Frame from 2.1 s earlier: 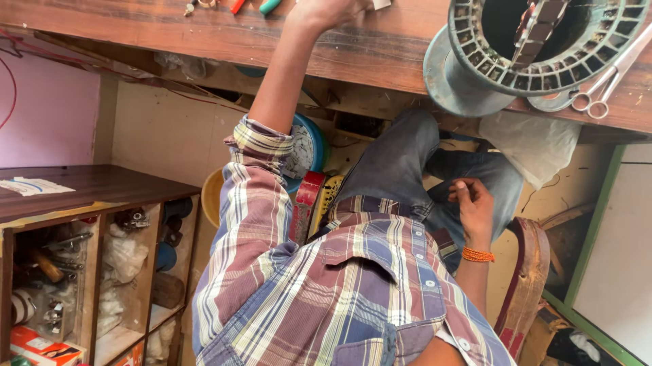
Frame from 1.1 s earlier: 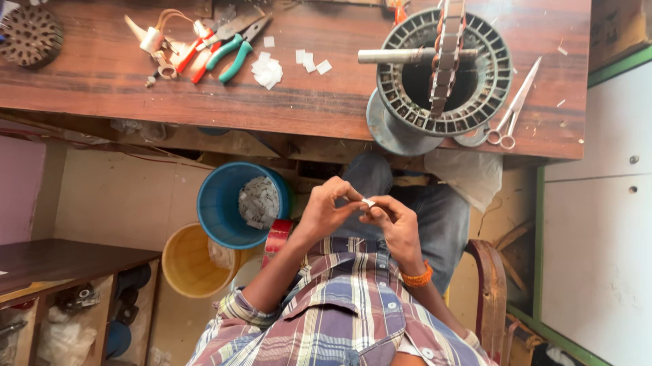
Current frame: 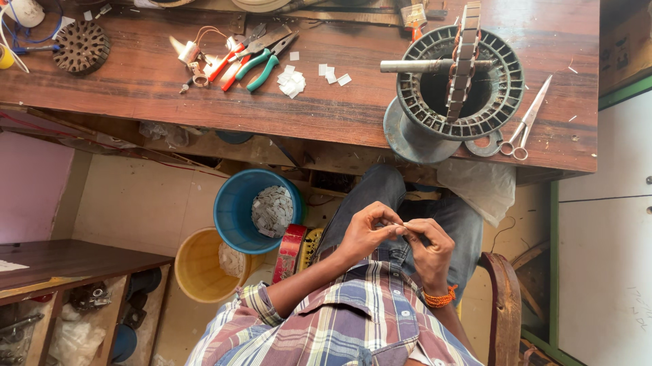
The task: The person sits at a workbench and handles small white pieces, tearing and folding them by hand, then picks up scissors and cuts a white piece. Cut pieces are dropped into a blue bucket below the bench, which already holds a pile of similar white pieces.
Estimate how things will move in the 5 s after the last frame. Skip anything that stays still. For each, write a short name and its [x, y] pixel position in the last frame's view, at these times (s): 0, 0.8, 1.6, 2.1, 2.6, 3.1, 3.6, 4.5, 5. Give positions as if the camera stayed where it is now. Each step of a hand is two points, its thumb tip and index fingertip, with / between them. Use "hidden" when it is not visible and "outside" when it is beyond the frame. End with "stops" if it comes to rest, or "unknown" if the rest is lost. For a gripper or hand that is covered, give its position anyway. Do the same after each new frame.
small white insulation paper piece: [403, 226] [407, 223] [419, 215] [427, 210] [419, 206] [413, 203] [414, 204] [401, 206] [412, 202]
left hand: [400, 229]/[398, 226] [399, 225]/[401, 218] [395, 209]/[389, 210] [424, 213]/[425, 199] [419, 210]/[418, 200] [417, 210]/[408, 206] [406, 204]/[408, 198] [399, 203]/[400, 200] [406, 202]/[409, 196]
right hand: [403, 229]/[406, 224] [407, 222]/[412, 222] [458, 223]/[462, 222] [433, 205]/[439, 200] [425, 208]/[429, 203] [420, 207]/[422, 201] [421, 207]/[422, 196] [406, 203]/[411, 201] [414, 199]/[420, 203]

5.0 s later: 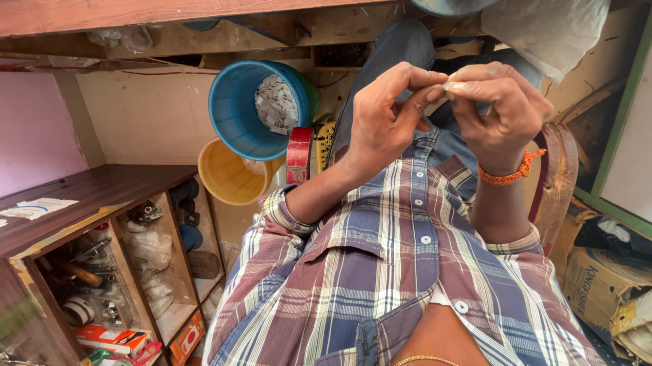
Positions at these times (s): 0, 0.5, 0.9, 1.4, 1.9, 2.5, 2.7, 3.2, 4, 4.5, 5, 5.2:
small white insulation paper piece: [447, 86] [448, 86] [447, 89] [444, 83] [442, 84] [449, 92] [450, 138] [408, 117] [425, 122] [430, 126] [423, 119] [427, 117]
left hand: [437, 88]/[443, 76] [440, 90]/[446, 82] [440, 91]/[444, 86] [436, 84]/[433, 82] [441, 84]/[438, 85] [443, 96]/[443, 84] [443, 137]/[446, 128] [405, 87]/[407, 87] [386, 87]/[387, 91] [422, 128]/[433, 117] [421, 123]/[441, 89] [421, 123]/[429, 95]
right hand: [449, 80]/[459, 86] [447, 85]/[460, 87] [449, 79]/[460, 83] [443, 80]/[451, 75] [449, 85]/[452, 79] [460, 88]/[455, 87] [454, 88]/[450, 88] [462, 101]/[439, 97] [420, 124]/[422, 112] [438, 105]/[430, 88] [426, 118]/[430, 113] [436, 110]/[437, 109]

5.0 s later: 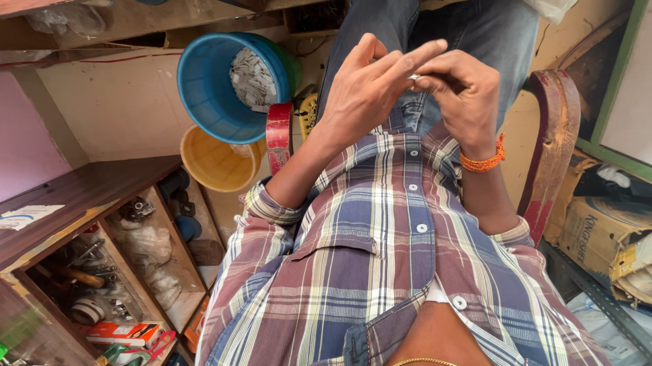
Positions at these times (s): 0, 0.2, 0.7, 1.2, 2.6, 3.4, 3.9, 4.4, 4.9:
small white insulation paper piece: [415, 77] [419, 74] [421, 93] [419, 95] [430, 103] hidden hidden hidden hidden
left hand: [413, 83]/[434, 38] [413, 83]/[420, 48] [410, 97]/[409, 87] [404, 99]/[412, 88] [489, 343]/[515, 321] [430, 134]/[470, 98] [340, 232]/[329, 205] [270, 239]/[328, 156] [311, 120]/[344, 97]
right hand: [418, 77]/[423, 70] [429, 66]/[430, 65] [414, 88]/[428, 77] [427, 86]/[434, 83] [467, 45]/[451, 38] [439, 90]/[448, 80] outside [624, 339]/[587, 316] [589, 105]/[635, 72]

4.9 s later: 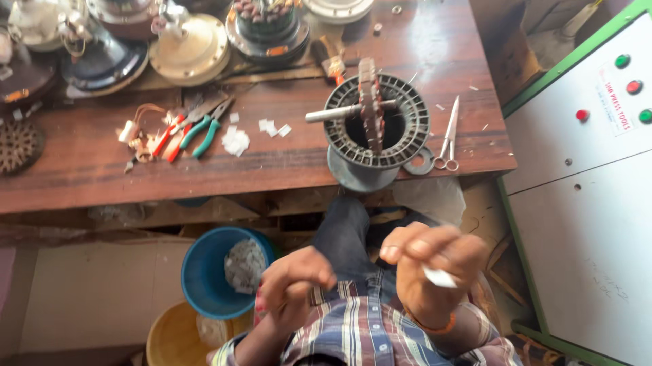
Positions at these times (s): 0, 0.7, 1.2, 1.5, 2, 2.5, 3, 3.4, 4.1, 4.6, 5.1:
small white insulation paper piece: [439, 277] [374, 250] [362, 255] [351, 228] [350, 208] [365, 228] [350, 229] [349, 229] [348, 228] [349, 230] [354, 231]
steel scissors: [450, 136] [450, 136] [450, 136] [453, 162] [457, 191] [378, 249] [355, 261] [354, 259] [354, 261] [355, 262] [360, 265]
left hand: [308, 284]/[324, 276] [374, 256]/[375, 247] [360, 253]/[361, 249] [344, 224]/[349, 218] [343, 209]/[345, 199] [358, 223]/[360, 220] [345, 224]/[344, 224] [344, 224]/[342, 223] [343, 224]/[343, 223] [345, 225]/[344, 224] [350, 226]/[348, 226]
right hand: [429, 278]/[439, 265] [374, 254]/[373, 254] [367, 252]/[371, 249] unknown

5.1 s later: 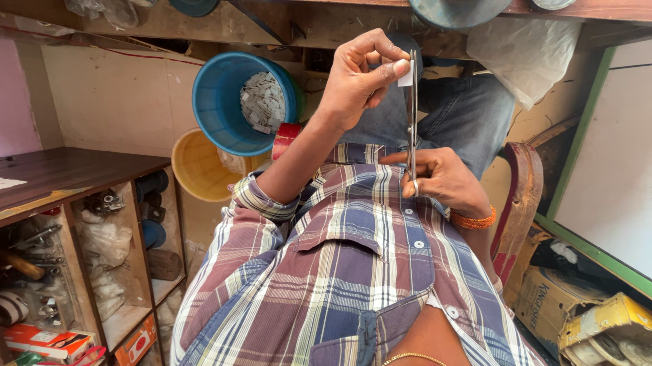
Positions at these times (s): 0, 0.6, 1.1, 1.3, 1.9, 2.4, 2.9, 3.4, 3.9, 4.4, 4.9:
small white insulation paper piece: [405, 73] [409, 80] hidden hidden hidden [402, 77] [384, 75] [382, 76] [373, 93] [388, 97] [356, 87]
steel scissors: [413, 125] [482, 132] [482, 91] [479, 101] [490, 90] [406, 128] [393, 123] [392, 124] [390, 134] [409, 141] outside
left hand: [403, 65]/[400, 64] [400, 81]/[418, 69] [413, 134]/[457, 108] [421, 134]/[451, 106] [416, 107]/[426, 100] [402, 80]/[412, 27] [379, 75]/[391, 68] [379, 76]/[389, 68] [367, 86]/[374, 85] [379, 84]/[381, 83] [355, 81]/[357, 80]
right hand: [399, 195]/[386, 162] [433, 183]/[438, 110] [423, 124]/[427, 109] [429, 130]/[434, 114] [421, 107]/[434, 95] [408, 198]/[369, 159] [394, 198]/[369, 166] [387, 195]/[370, 162] [400, 200]/[382, 172] [422, 195]/[414, 179] [600, 37]/[622, 24]

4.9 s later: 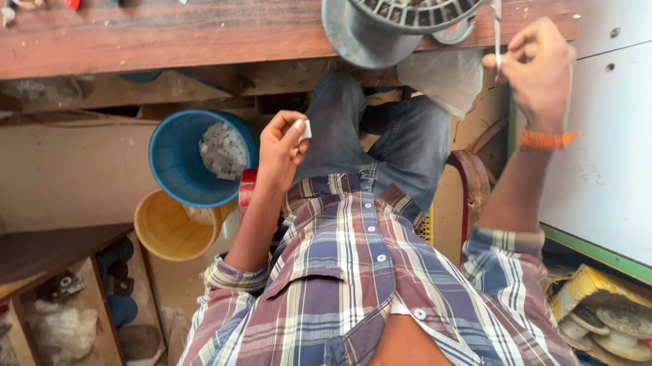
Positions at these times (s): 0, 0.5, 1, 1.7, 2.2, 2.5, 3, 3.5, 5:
small white insulation paper piece: [307, 129] [376, 157] [369, 156] [358, 143] [361, 143] [367, 146] [369, 147] [371, 148] hidden
steel scissors: [497, 25] [489, 5] stops
left hand: [304, 124]/[306, 122] [363, 156]/[361, 113] [363, 161]/[364, 153] [352, 146]/[347, 144] [356, 150]/[351, 144] [357, 164]/[370, 153] [360, 159]/[360, 157] [371, 154]/[359, 152] outside
right hand: [492, 60]/[505, 48] [376, 163]/[375, 146] [371, 160]/[373, 154] [361, 144]/[364, 134] [363, 143]/[361, 139] [369, 146]/[368, 141] [365, 147]/[362, 145] [367, 156]/[378, 149] outside

